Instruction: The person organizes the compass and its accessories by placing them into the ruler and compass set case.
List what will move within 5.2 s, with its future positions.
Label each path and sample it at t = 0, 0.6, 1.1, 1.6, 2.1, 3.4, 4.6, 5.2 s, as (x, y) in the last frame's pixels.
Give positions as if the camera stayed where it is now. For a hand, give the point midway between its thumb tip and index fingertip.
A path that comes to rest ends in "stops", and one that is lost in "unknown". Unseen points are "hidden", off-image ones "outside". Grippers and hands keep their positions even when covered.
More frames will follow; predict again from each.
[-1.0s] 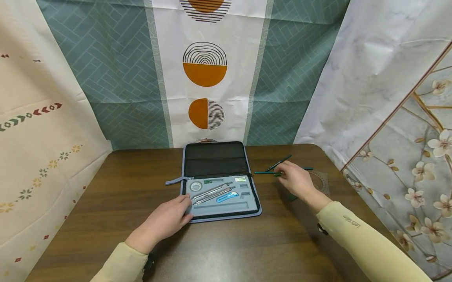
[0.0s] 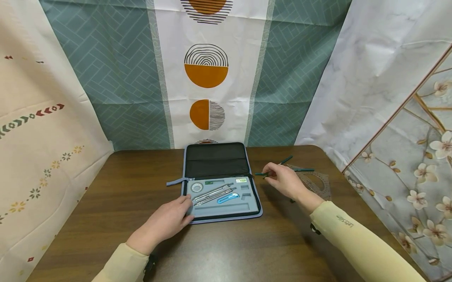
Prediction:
small green pencil sharpener: (265, 175) (256, 178) (247, 184) (243, 187) stops
right hand: (263, 177) (256, 178) (247, 185) (243, 189) (243, 190) (244, 190) (284, 187) (293, 196)

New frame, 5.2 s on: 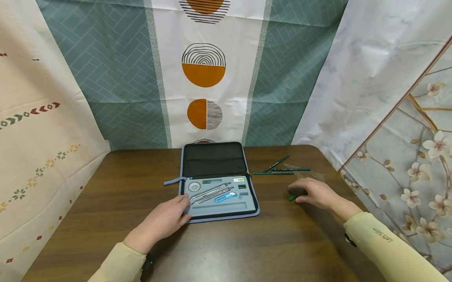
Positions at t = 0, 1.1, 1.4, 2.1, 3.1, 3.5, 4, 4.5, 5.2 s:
small green lead case: (292, 198) (289, 197) (283, 195) (260, 188) (230, 183) (222, 180) (216, 180) stops
right hand: (290, 195) (289, 199) (283, 196) (259, 190) (231, 184) (222, 181) (216, 181) stops

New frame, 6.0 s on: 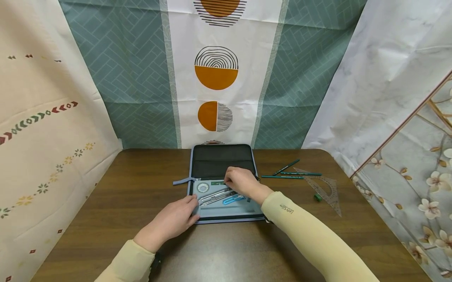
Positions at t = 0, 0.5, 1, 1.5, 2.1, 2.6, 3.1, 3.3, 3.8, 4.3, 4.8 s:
right hand: (223, 184) (223, 184) (228, 180) (242, 182) (265, 183) (283, 183) (298, 189) (303, 193) (311, 200) stops

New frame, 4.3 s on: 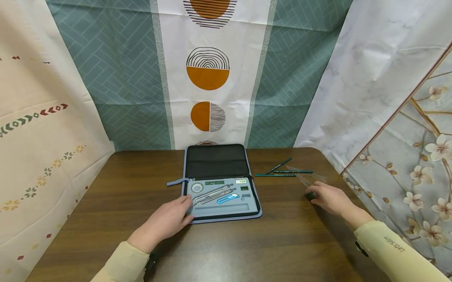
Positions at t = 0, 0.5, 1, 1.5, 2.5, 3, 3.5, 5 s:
green L-shaped compass attachment: (310, 196) (310, 196) (310, 195) (309, 195) (301, 191) (297, 189) (289, 187) (253, 189)
right hand: (307, 200) (306, 199) (306, 199) (306, 200) (299, 193) (295, 190) (285, 187) (252, 188)

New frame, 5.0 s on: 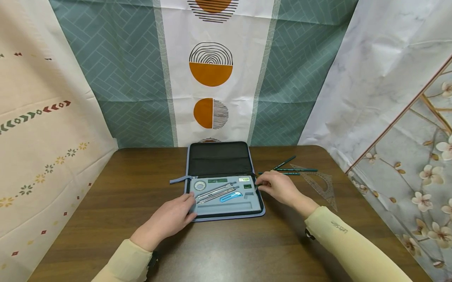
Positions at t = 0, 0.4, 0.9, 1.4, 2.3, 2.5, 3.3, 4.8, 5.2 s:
green L-shaped compass attachment: (256, 187) (250, 190) (247, 194) stops
right hand: (256, 187) (249, 190) (247, 194) (247, 195) (247, 195) (247, 195) (248, 196) (270, 181) (279, 177)

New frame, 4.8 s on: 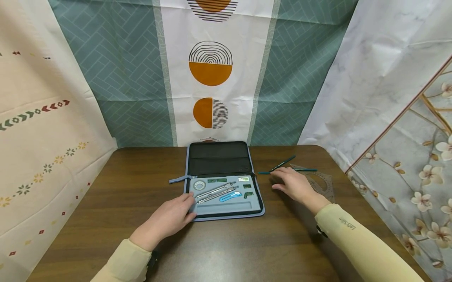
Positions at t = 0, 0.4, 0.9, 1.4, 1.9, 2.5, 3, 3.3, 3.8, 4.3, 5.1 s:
green pencil: (266, 173) (266, 173) (278, 173) (277, 174) (276, 178) (274, 177) (265, 179) (257, 180) (240, 192) (226, 202) (218, 209)
right hand: (270, 181) (279, 177) (280, 177) (280, 178) (282, 180) (281, 181) (270, 183) (261, 185) (245, 195) (233, 205) (225, 209)

